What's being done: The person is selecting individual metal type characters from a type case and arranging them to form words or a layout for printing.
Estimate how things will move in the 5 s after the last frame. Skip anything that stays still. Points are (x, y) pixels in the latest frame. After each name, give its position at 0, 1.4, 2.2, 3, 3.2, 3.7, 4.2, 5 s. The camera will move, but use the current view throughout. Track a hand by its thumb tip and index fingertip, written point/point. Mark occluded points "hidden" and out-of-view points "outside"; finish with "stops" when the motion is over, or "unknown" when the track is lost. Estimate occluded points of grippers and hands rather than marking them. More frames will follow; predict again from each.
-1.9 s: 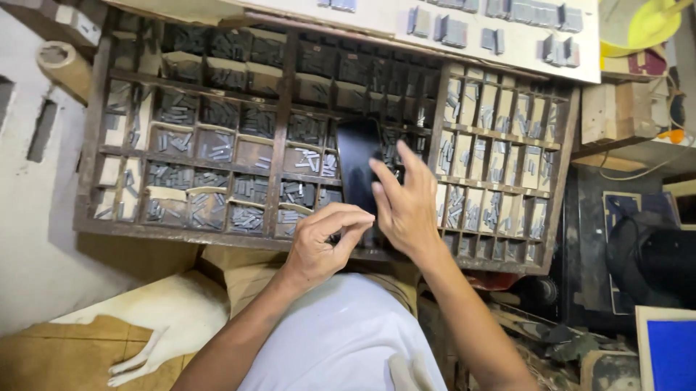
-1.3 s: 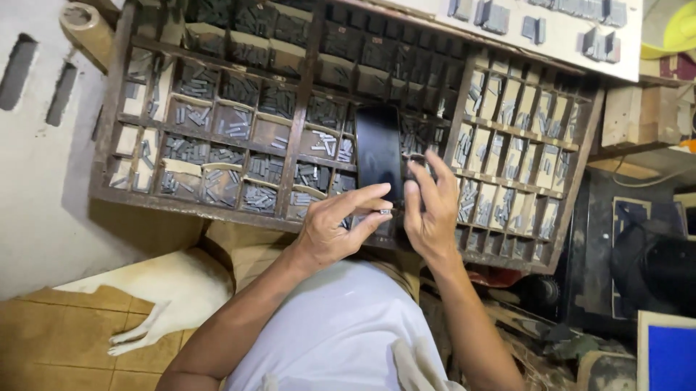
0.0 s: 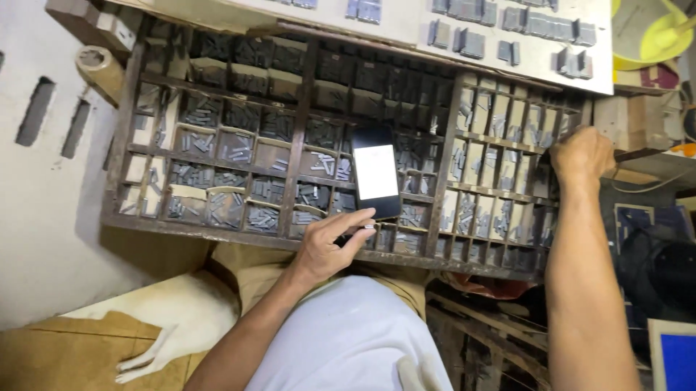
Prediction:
short line of metal type: (369, 226) (422, 255) hidden hidden hidden hidden hidden hidden
left hand: (372, 233)/(372, 211) (424, 255)/(437, 236) (386, 254)/(397, 244) (367, 234)/(375, 225) (363, 225)/(376, 217) (364, 225)/(375, 220) (364, 227)/(371, 218) (381, 225)/(378, 200)
right hand: (560, 148)/(569, 143) (434, 255)/(429, 249) (536, 144)/(534, 137) (498, 128)/(493, 135) (398, 168)/(398, 156) (378, 181)/(380, 143) (524, 146)/(520, 142) (537, 137)/(544, 121)

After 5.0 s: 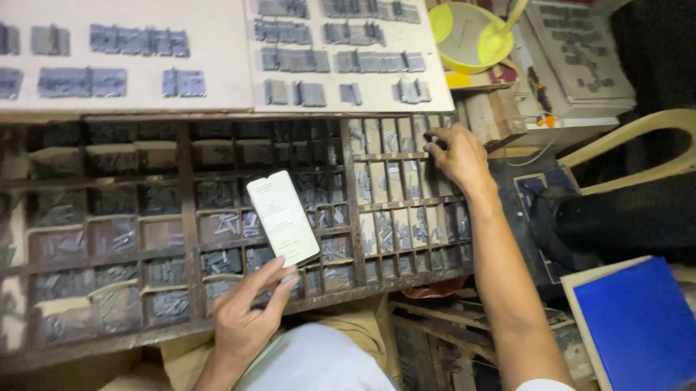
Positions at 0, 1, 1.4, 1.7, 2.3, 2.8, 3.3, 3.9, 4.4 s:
short line of metal type: hidden (294, 277) (293, 281) (304, 283) (325, 287) (322, 288) (324, 290) (294, 189) (250, 42)
single metal type piece: hidden (372, 235) (358, 263) (358, 272) (332, 284) hidden hidden hidden hidden
left hand: (293, 282)/(282, 259) (298, 277)/(288, 253) (297, 279)/(294, 262) (310, 287)/(312, 278) (322, 291)/(320, 265) (326, 291)/(317, 261) (325, 292)/(320, 262) (308, 286)/(321, 268) (94, 189)/(100, 137)
right hand: (427, 146)/(429, 130) (380, 228)/(376, 218) (370, 264)/(367, 253) (368, 272)/(364, 262) (343, 286)/(340, 264) (346, 286)/(339, 273) (339, 288)/(332, 283) (325, 292)/(325, 295) (252, 58)/(268, 61)

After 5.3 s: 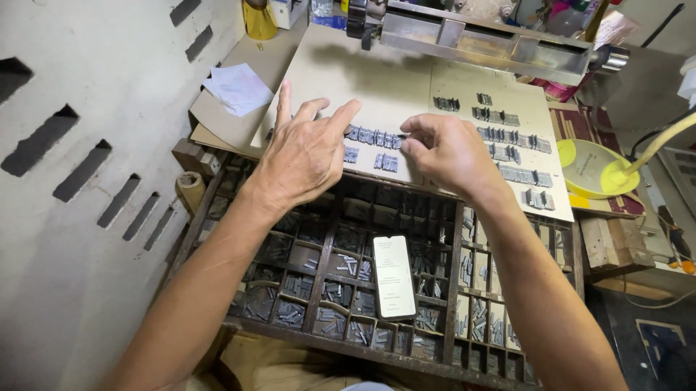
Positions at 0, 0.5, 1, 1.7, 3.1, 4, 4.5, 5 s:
left hand: (331, 140)/(359, 110) (339, 127)/(344, 138) (303, 167)/(316, 157) (245, 274)/(253, 253) (242, 271)/(252, 253) (243, 274)/(253, 255) (249, 274)/(257, 256) (245, 276)/(251, 260)
right hand: (407, 147)/(401, 134) (394, 152)/(394, 150) (480, 173)/(488, 210) (423, 301)/(401, 283) (444, 318)/(440, 311) (446, 321)/(441, 313) (446, 324)/(442, 313) (439, 337)/(438, 325)

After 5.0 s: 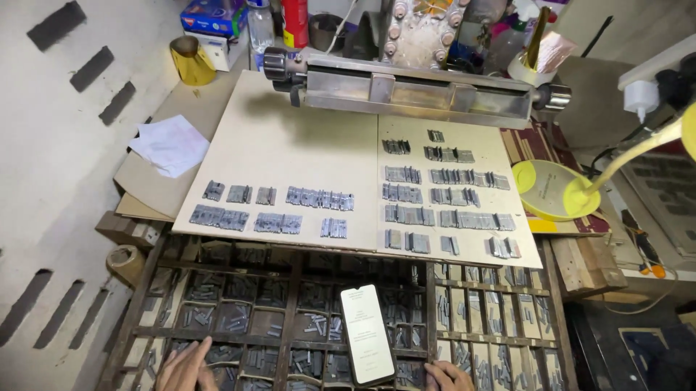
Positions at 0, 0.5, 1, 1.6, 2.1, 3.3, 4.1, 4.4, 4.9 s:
gray block of metal type: (402, 175) (402, 175) (402, 175) (402, 175) (402, 175) (402, 175) (406, 178) (404, 175) (401, 157)
left hand: (201, 357)/(208, 336) (205, 357)/(208, 335) (201, 356)/(205, 336) (248, 343)/(245, 320) (384, 214)/(389, 196) (368, 156)/(370, 161) (362, 181)/(368, 185) (366, 179)/(370, 185) (366, 162)/(368, 172)
right hand: (428, 379)/(426, 365) (428, 387)/(424, 374) (422, 389)/(421, 372) (426, 385)/(422, 367) (567, 311)/(568, 292) (409, 151)/(410, 154) (430, 184)/(419, 176) (426, 186)/(420, 178) (422, 163)/(417, 159)

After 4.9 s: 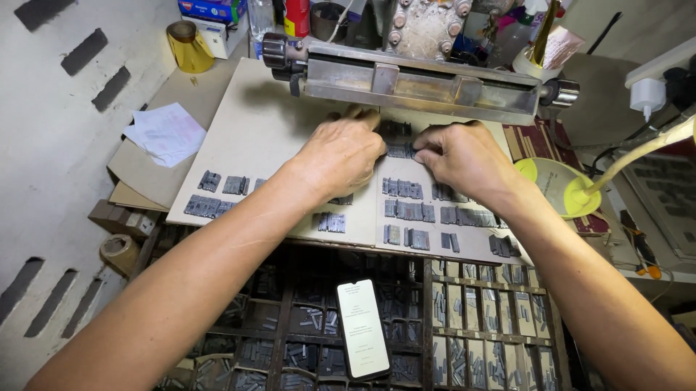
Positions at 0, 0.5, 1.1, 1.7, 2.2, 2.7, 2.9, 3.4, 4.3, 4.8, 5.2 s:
gray block of metal type: (402, 188) (402, 188) (400, 187) (403, 175) (403, 166) stops
beige board with rows of type: (444, 182) (444, 182) (444, 182) (444, 182) (444, 182) (444, 182) (444, 182) (446, 177) (460, 180) (452, 195) (452, 195)
left hand: (363, 154)/(365, 165) (355, 179)/(363, 189) (353, 195)/(370, 199) (356, 187)/(373, 191) (347, 169)/(376, 172) (353, 198)/(347, 223) (342, 198)/(340, 227) (339, 198)/(370, 192) (346, 220)/(397, 208) (352, 348)/(379, 339) (340, 352)/(356, 346)
right hand: (420, 156)/(414, 152) (439, 202)/(427, 195) (439, 206)/(411, 194) (451, 189)/(426, 159) (456, 173)/(429, 151) (567, 207)/(563, 181) (542, 231)/(520, 215) (531, 235)/(510, 208) (540, 242)/(522, 211) (589, 285)/(567, 260) outside

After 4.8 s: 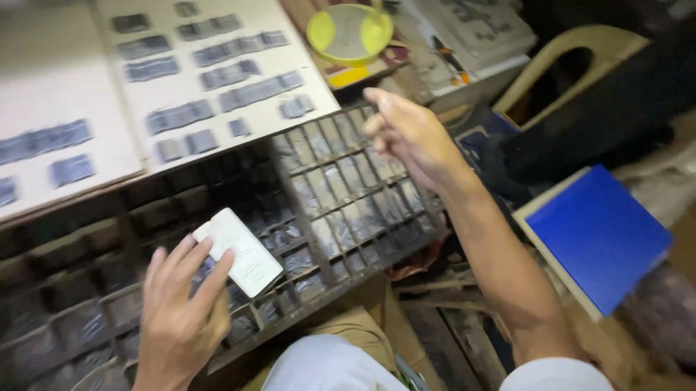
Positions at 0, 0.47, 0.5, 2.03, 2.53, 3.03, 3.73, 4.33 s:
beige board with rows of type: (207, 67) (207, 67) (207, 67) (207, 67) (207, 67) (207, 67) (207, 67) (174, 66)
blue cover sheet: (598, 237) (604, 234) (605, 236) hidden hidden (577, 247) (559, 251) hidden
blank beige board with brown edge: (555, 264) (561, 261) (562, 263) (354, 240) (340, 239) (304, 261) (290, 271) (275, 275)
left hand: (214, 279)/(228, 257) (210, 289)/(218, 275) (214, 289)/(222, 275) (321, 251)/(332, 233) (282, 256)/(299, 236) (236, 287)/(256, 256) (208, 300)/(219, 272) (201, 303)/(210, 257)
right hand: (385, 109)/(373, 97) (635, 285)/(620, 288) (631, 287)/(619, 280) unknown

